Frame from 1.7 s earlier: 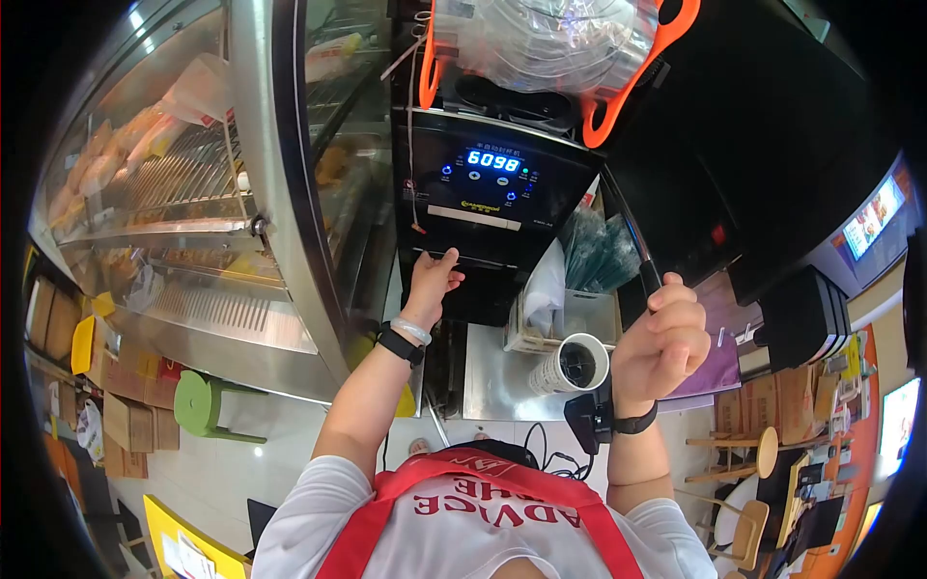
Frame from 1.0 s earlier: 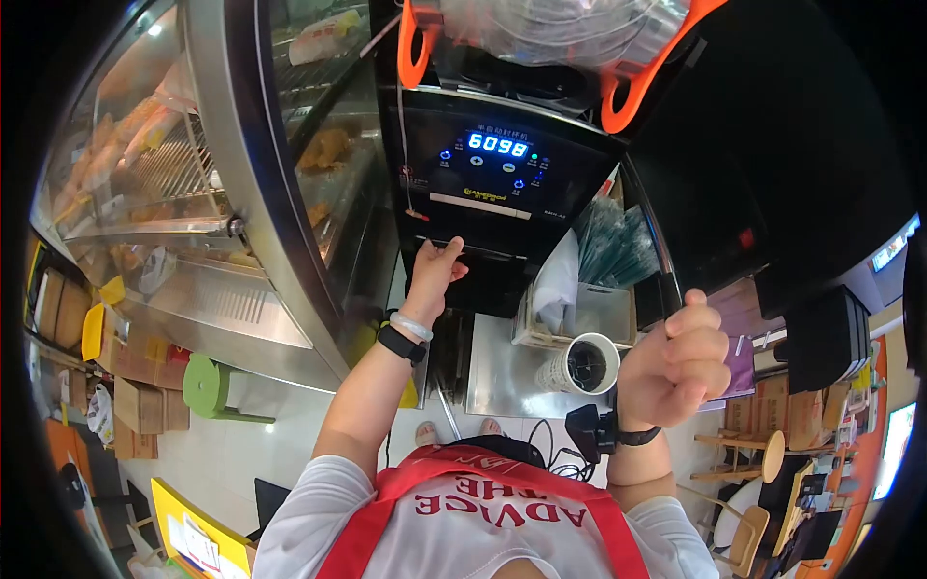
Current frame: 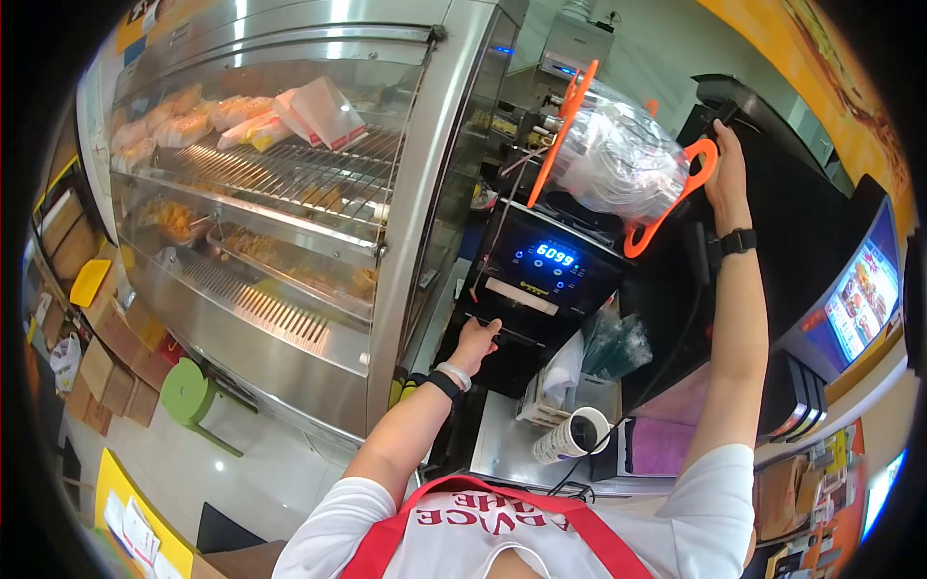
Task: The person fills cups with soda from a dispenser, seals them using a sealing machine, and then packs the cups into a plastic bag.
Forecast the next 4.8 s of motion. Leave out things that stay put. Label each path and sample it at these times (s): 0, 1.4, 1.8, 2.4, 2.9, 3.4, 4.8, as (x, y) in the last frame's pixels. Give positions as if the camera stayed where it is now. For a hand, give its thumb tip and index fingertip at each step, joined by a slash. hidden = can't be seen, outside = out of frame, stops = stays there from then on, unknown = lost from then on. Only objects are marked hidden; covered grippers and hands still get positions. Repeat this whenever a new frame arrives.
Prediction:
sealing machine lever with black grip: (710, 127) hidden hidden hidden hidden hidden (706, 196)
black sliding cup tray with metal ring: (503, 356) (488, 377) (489, 379) (488, 379) (494, 376) stops
paper cup with pale sealed top: hidden (501, 348) (501, 348) (499, 348) (544, 333) (531, 493) (600, 440)
paper cup of dark cola: (575, 436) (575, 436) (575, 436) (575, 436) (575, 436) (575, 436) (720, 462)
red-tipped piercing pin on a string: (474, 294) (541, 334) (513, 332) (461, 308) stops
left hand: (499, 319)/(493, 323) (467, 411)/(467, 418) (446, 361)/(468, 367) (439, 353)/(475, 356) (451, 374)/(471, 371) (511, 533)/(544, 487) (590, 472)/(594, 453)
right hand: (716, 122)/(712, 117) (556, 324)/(558, 317) (517, 325)/(521, 319) (490, 345)/(510, 310) (548, 355)/(573, 294) (532, 518)/(549, 462) (710, 463)/(734, 453)

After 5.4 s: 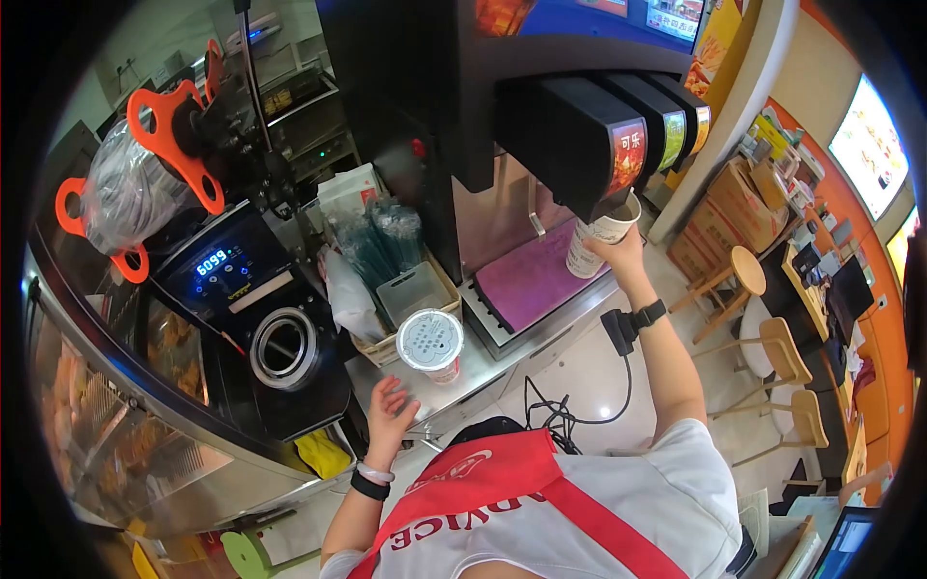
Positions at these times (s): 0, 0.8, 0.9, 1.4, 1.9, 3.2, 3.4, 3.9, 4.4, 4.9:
sealing machine lever with black grip: (252, 72) hidden hidden hidden hidden outside (219, 5) (250, 190) (312, 253) (307, 247)
black sliding cup tray with metal ring: (294, 372) (294, 372) (294, 372) (294, 372) (294, 372) (292, 346) (291, 343) (293, 347) stops
paper cup of dark cola: (603, 232) (445, 352) (356, 378) (205, 359) (242, 370) hidden hidden hidden hidden hidden
left hand: (418, 406)/(392, 376) (341, 431)/(338, 421) (319, 432)/(315, 413) (248, 392)/(206, 347) (274, 377)/(251, 348) (270, 324)/(282, 331) (271, 325)/(277, 331) stops
right hand: (586, 242)/(607, 209) (507, 368)/(505, 300) (429, 386)/(428, 311) (246, 367)/(243, 295) (280, 369)/(275, 325) (202, 21)/outside outside (209, 203)/(244, 214) (286, 347)/(306, 336) (287, 349)/(308, 337)

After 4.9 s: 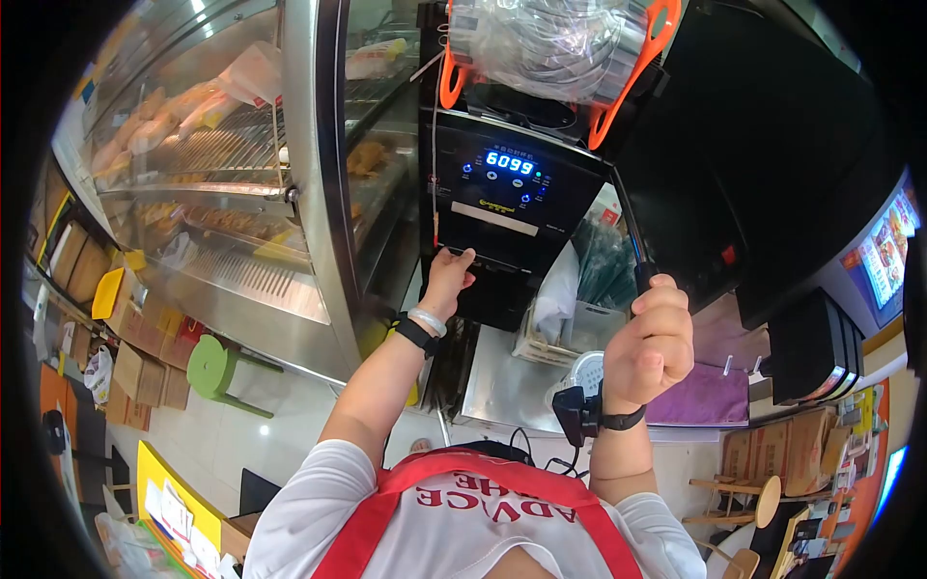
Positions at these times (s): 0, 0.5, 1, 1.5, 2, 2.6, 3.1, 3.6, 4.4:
sealing machine lever with black grip: (639, 258) (647, 261) (653, 258) (653, 258) (646, 261) (656, 245) (716, 53) hidden hidden
red-tipped piercing pin on a string: (436, 236) (436, 236) (436, 236) (436, 236) (436, 236) (436, 236) (436, 236) (436, 236) (446, 259)
left hand: (472, 248)/(467, 253) (343, 468)/(526, 525) (342, 535)/outside (348, 536)/(502, 578) (468, 267)/(469, 271) (472, 246)/(468, 254) (474, 247)/(471, 253) (474, 247)/(470, 252) (470, 256)/(476, 260)
right hand: (644, 356)/(636, 348) (647, 362)/(640, 349) (654, 351)/(643, 345) (654, 355)/(642, 348) (650, 363)/(643, 349) (679, 334)/(665, 327) outside (731, 7)/outside (430, 280)/(431, 262)

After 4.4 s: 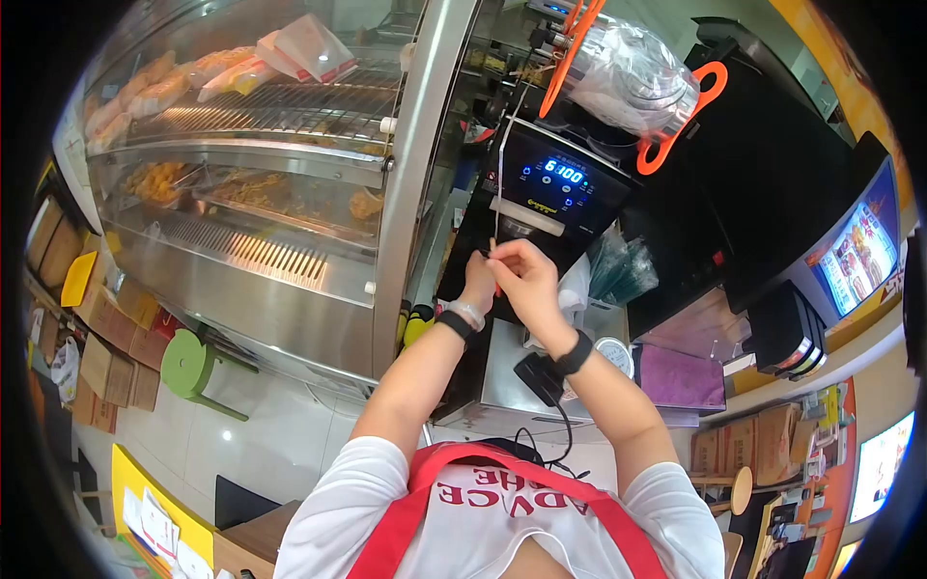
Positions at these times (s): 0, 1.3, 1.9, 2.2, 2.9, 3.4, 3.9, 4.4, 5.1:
black sliding cup tray with metal ring: (500, 289) (498, 299) (504, 295) (510, 279) (507, 261) stops
paper cup of dark cola: hidden (504, 263) (592, 256) (599, 356) (555, 349) stops
red-tipped piercing pin on a string: (492, 250) hidden (467, 230) stops
translucent plastic cup bag: hidden hidden hidden hidden (581, 273) (617, 286) (621, 312) (572, 348) (379, 413)
left hand: (494, 253)/(499, 257) (444, 278)/(482, 278) (485, 338)/(498, 343) (494, 327)/(502, 353) (537, 298)/(540, 307) (583, 275)/(597, 298) (609, 320)/(617, 327) (575, 376)/(570, 362) (416, 439)/(417, 431)
right hand: (490, 266)/(492, 250) (495, 289)/(512, 239) (607, 283)/(625, 209) (612, 379)/(614, 310) (582, 295)/(588, 280) (626, 318)/(631, 318) (641, 356)/(647, 348) (599, 391)/(604, 379) (417, 459)/(430, 444)

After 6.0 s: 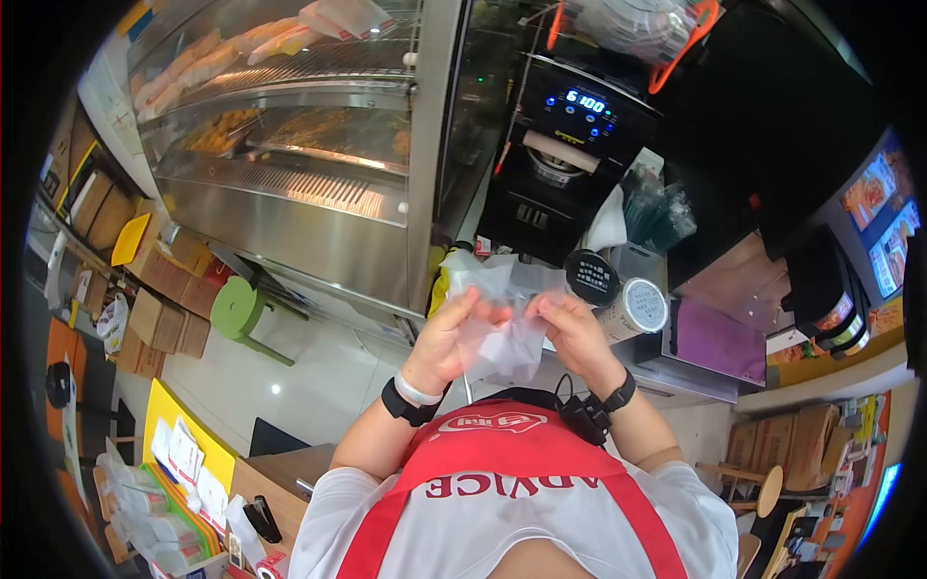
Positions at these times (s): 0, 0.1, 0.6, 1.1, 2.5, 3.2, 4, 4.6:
paper cup with pale sealed top: (634, 310) (634, 310) (634, 310) (634, 310) (634, 310) (634, 310) (643, 308) (685, 298)
translucent plastic cup bag: (500, 311) (503, 318) (517, 301) (533, 338) (578, 294) (599, 266) stops
translucent plastic cup bag: hidden hidden hidden hidden (561, 232) (493, 290) (561, 351) (609, 370)
left hand: (463, 288)/(480, 299) (472, 298)/(485, 297) (487, 300)/(497, 282) (543, 299)/(543, 303) (575, 258)/(571, 229) (509, 289)/(505, 289) (522, 353)/(537, 331) (589, 356)/(592, 348)
right hand: (545, 299)/(529, 309) (561, 295)/(538, 307) (579, 301)/(576, 250) (608, 305)/(611, 234) (627, 259)/(615, 249) (531, 330)/(531, 315) (626, 333)/(638, 302) (698, 321)/(716, 259)

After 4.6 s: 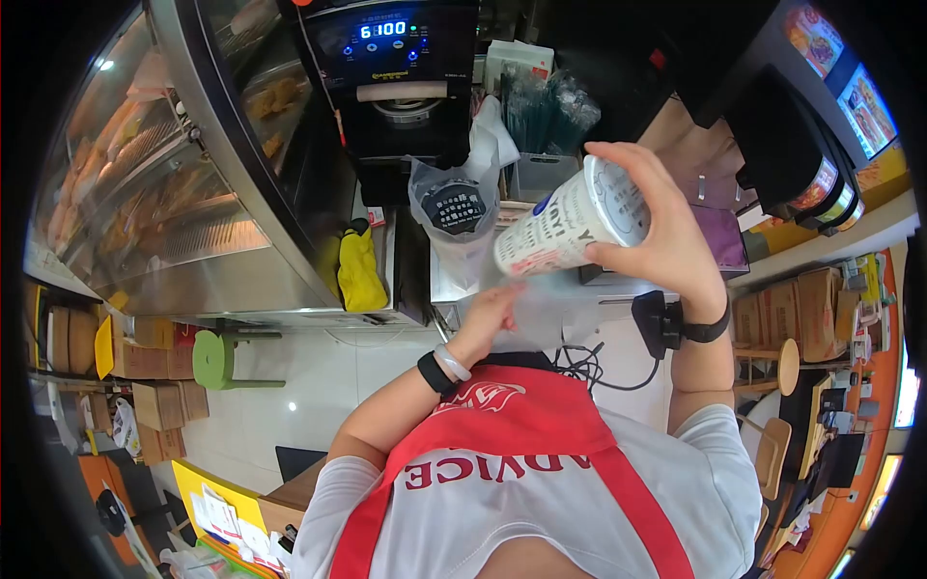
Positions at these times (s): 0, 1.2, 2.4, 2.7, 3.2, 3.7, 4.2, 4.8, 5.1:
paper cup with pale sealed top: (577, 216) (536, 263) (522, 258) stops
translucent plastic cup bag: (543, 307) (530, 287) (537, 253) (539, 252) (539, 254) (527, 269) (529, 259) (514, 270) (506, 283)
wrapped dark green straw: hidden hidden hidden hidden (586, 82) (563, 243) (533, 292) hidden hidden
wrapped dark green straw: hidden hidden hidden hidden (590, 95) (577, 299) (529, 251) (469, 197) (458, 223)
left hand: (513, 300)/(518, 287) (505, 256)/(509, 245) (487, 274)/(479, 233) (490, 272)/(485, 233) (490, 271)/(487, 234) (485, 266)/(476, 222) (478, 277)/(478, 239) (473, 290)/(474, 264) (461, 274)/(430, 238)
right hand: (600, 246)/(598, 152) (567, 242)/(557, 238) (523, 134)/(524, 126) (520, 133)/(526, 126) (599, 62)/(601, 65) (581, 221)/(570, 226) (529, 300)/(522, 291) (469, 118)/(464, 158) (461, 227)/(468, 216)

